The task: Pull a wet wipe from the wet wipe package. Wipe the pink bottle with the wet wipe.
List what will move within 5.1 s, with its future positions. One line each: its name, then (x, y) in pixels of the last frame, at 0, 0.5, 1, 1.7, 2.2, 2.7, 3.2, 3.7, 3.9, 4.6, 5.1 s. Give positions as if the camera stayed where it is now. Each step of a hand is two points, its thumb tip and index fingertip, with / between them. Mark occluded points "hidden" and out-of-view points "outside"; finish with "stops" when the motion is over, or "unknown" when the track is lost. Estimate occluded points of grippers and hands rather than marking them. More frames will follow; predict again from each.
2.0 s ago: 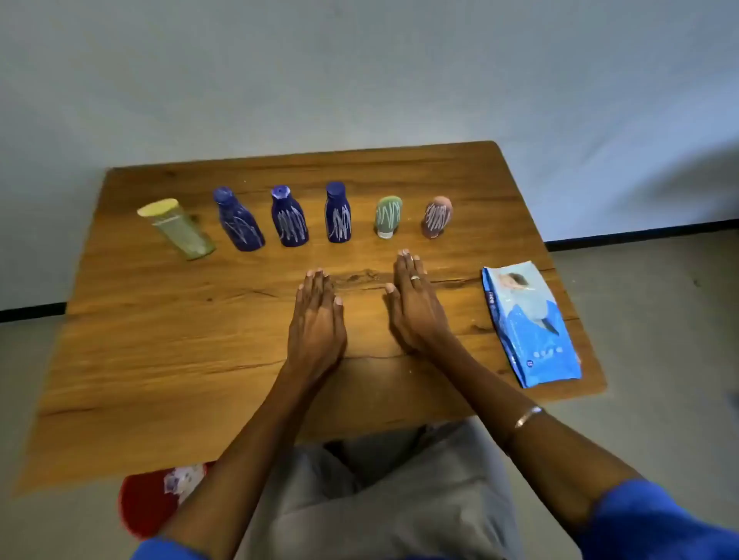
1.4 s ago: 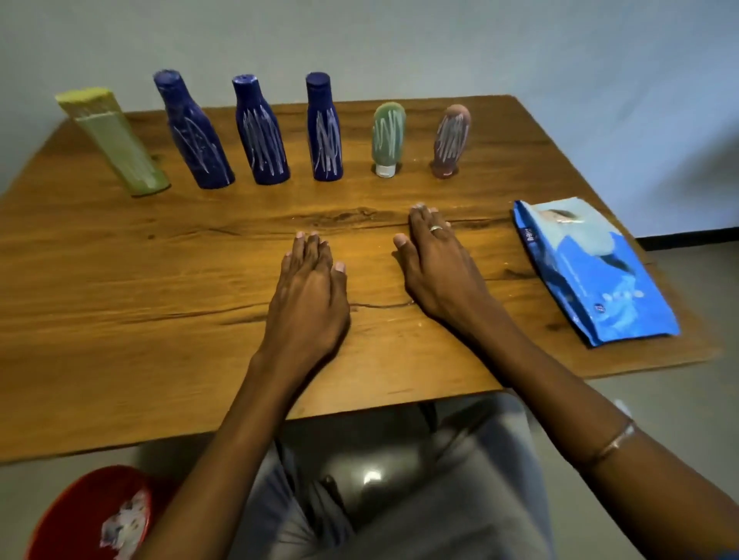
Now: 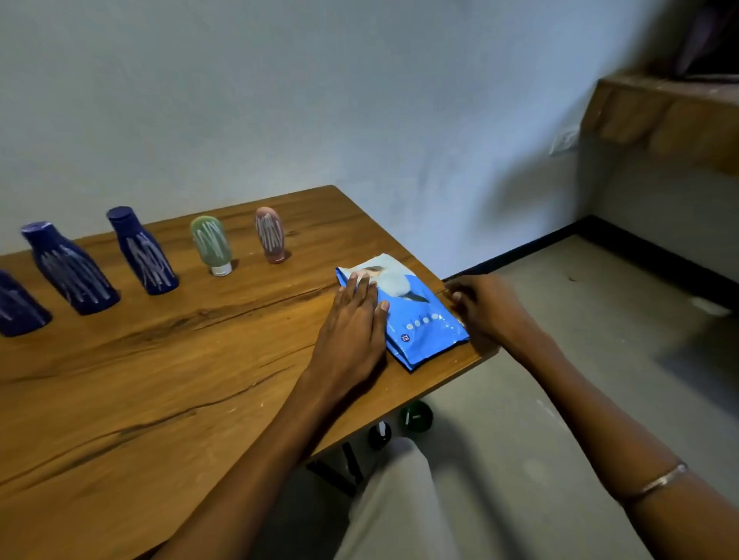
white wet wipe: (393, 283) (393, 283) (390, 286) (390, 255) (362, 249) (337, 259) (305, 239) (303, 225) (291, 231) (282, 236) (282, 237)
small pink bottle: (270, 234) (270, 234) (270, 234) (270, 234) (270, 234) (270, 234) (275, 235) (269, 240) (254, 248) (246, 247) (248, 247)
left hand: (382, 301)/(370, 276) (390, 306)/(383, 280) (389, 309)/(385, 287) (387, 308)/(382, 284) (337, 307)/(342, 288) (270, 280)/(249, 255) (288, 260)/(254, 233) (288, 261)/(271, 246) (278, 269)/(260, 253) (270, 270)/(254, 254) (270, 268)/(252, 252)
right hand: (460, 292)/(448, 288) (412, 286)/(412, 281) (396, 292)/(403, 283) (409, 234)/(413, 238) (387, 231)/(386, 231) (350, 253)/(349, 244) (319, 220)/(310, 220) (305, 229)/(308, 216) (293, 231)/(296, 220) (285, 232)/(284, 223) (288, 234)/(290, 220)

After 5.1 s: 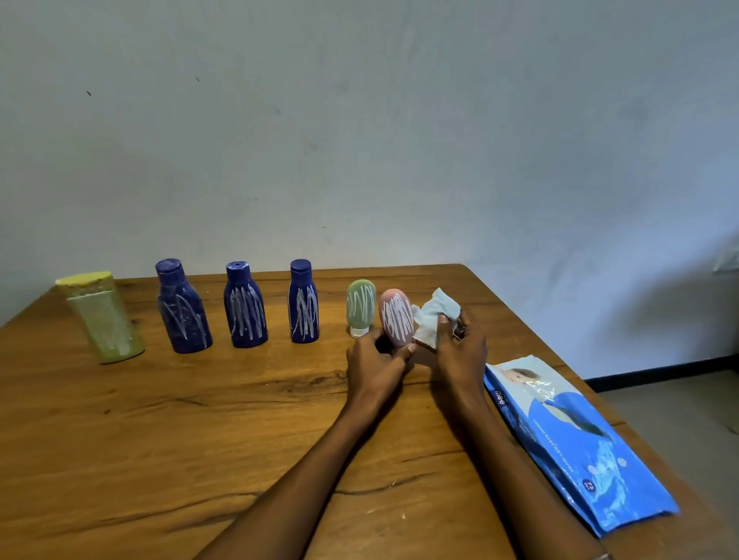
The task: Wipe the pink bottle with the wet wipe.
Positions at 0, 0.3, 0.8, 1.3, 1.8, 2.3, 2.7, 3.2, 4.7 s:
white wet wipe: (435, 316) (431, 316) (399, 325) (415, 303) (420, 310) (423, 316) (408, 306) (357, 378) (346, 387)
small pink bottle: (397, 319) (396, 319) (394, 314) (411, 325) (407, 322) (404, 322) (393, 331) (345, 366) (332, 377)
left hand: (414, 345)/(396, 323) (413, 345)/(396, 325) (404, 346)/(399, 327) (417, 358)/(412, 339) (416, 353)/(410, 335) (410, 352)/(404, 332) (406, 363)/(397, 345) (360, 402)/(357, 380) (346, 412)/(342, 387)
right hand: (443, 315)/(447, 301) (440, 319)/(441, 298) (410, 332)/(410, 313) (423, 314)/(432, 293) (425, 317)/(431, 297) (414, 332)/(418, 322) (406, 314)/(417, 286) (356, 396)/(360, 381) (354, 393)/(356, 366)

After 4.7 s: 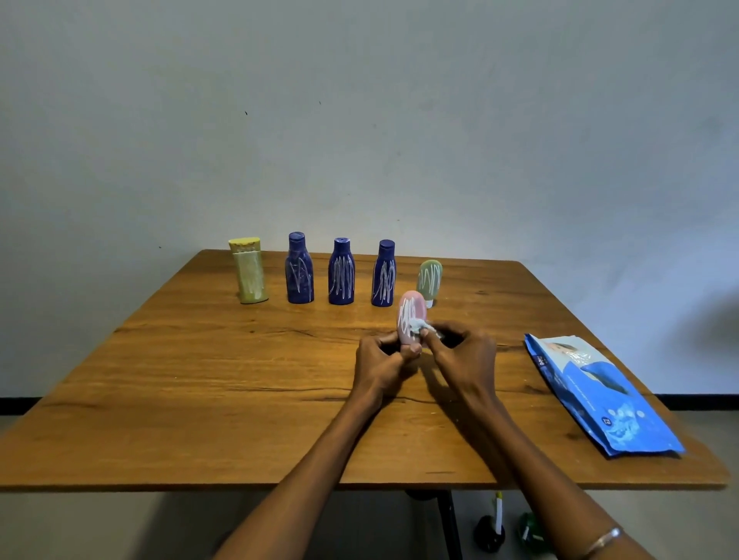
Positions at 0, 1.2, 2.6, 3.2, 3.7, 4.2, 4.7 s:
white wet wipe: (420, 328) (414, 288) (396, 321) (400, 324) (403, 323) (414, 287) (411, 334)
small pink bottle: (411, 320) (408, 318) (406, 316) (404, 315) (400, 315) (405, 320) (398, 312)
right hand: (426, 332)/(429, 314) (410, 294)/(417, 277) (409, 334)/(406, 313) (412, 328)/(408, 313) (405, 333)/(404, 322) (411, 288)/(419, 274) (409, 338)/(406, 333)

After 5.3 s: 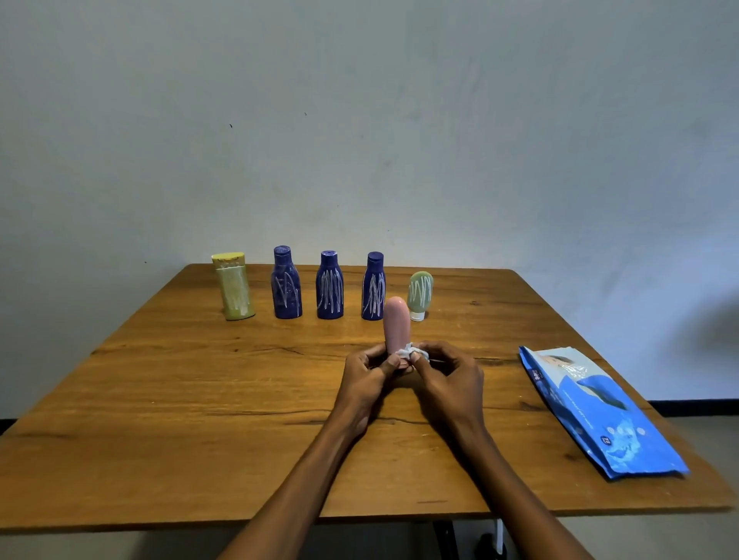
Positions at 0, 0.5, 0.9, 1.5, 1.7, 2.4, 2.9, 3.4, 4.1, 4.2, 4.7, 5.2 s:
white wet wipe: (411, 352) (416, 351) (415, 353) (416, 363) (421, 354) (422, 347) (409, 356) (409, 315) (410, 309) (400, 308) (391, 308) hidden
small pink bottle: (397, 327) (400, 328) (399, 329) (397, 328) (401, 333) (405, 339) (398, 335) (400, 339) (400, 337) (395, 338) (392, 342) (388, 344)
left hand: (403, 359)/(406, 348) (412, 362)/(401, 350) (399, 360)/(407, 350) (403, 355)/(408, 347) (406, 362)/(413, 351) (408, 370)/(415, 358) (400, 363)/(410, 356) (403, 368)/(409, 365) (399, 367)/(405, 359) stops
right hand: (413, 353)/(412, 343) (413, 354)/(416, 348) (409, 358)/(416, 338) (425, 364)/(415, 352) (421, 359)/(422, 337) (421, 353)/(429, 331) (411, 359)/(413, 343) (413, 320)/(415, 304) (409, 315)/(413, 298) (405, 310)/(407, 297) (393, 317)/(393, 300) (385, 341)/(381, 319)

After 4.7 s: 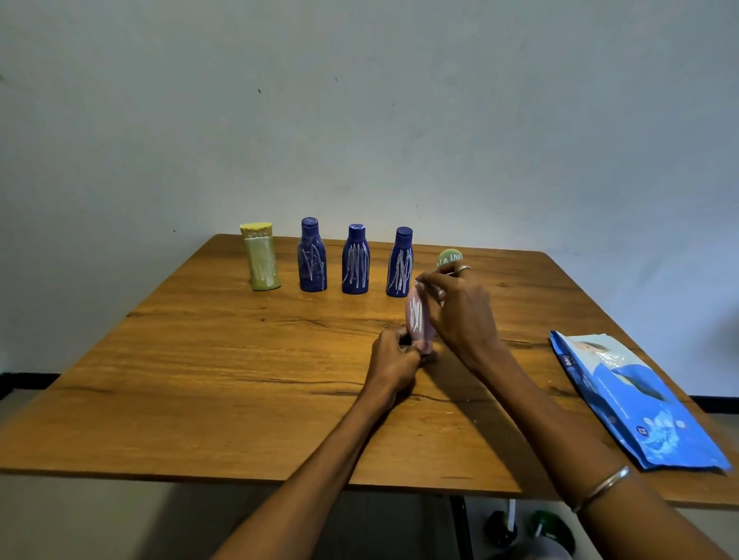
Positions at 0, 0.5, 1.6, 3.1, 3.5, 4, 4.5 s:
white wet wipe: (420, 284) hidden (429, 312) (436, 338) (436, 336) (438, 335) (448, 300)
right hand: (421, 293)/(423, 277) (412, 318)/(409, 295) (433, 319)/(433, 301) (442, 334)/(440, 325) (439, 333)/(439, 326) (434, 335)/(441, 324) (447, 297)/(456, 279)

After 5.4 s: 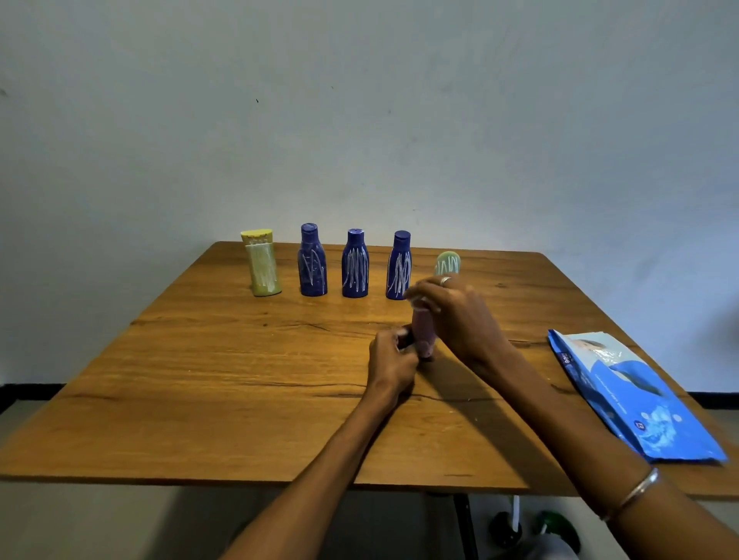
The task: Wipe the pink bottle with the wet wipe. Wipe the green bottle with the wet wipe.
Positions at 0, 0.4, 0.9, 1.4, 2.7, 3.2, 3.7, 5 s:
white wet wipe: (418, 301) (441, 297) (428, 339) (434, 340) (434, 335) (425, 355) (427, 354) (502, 310)
small pink bottle: (424, 327) (423, 319) (411, 313) (422, 313) (415, 313) (419, 308) (417, 309) (487, 284)
left hand: (422, 346)/(429, 335) (426, 346)/(427, 337) (423, 339)/(423, 330) (428, 338)/(431, 327) (419, 338)/(426, 328) (422, 330)/(432, 319) (419, 330)/(430, 320) (488, 304)/(480, 291)
right hand: (421, 318)/(411, 295) (445, 307)/(448, 285) (429, 346)/(426, 338) (435, 343)/(435, 335) (436, 333)/(436, 319) (429, 350)/(423, 344) (431, 355)/(427, 347) (513, 307)/(517, 302)

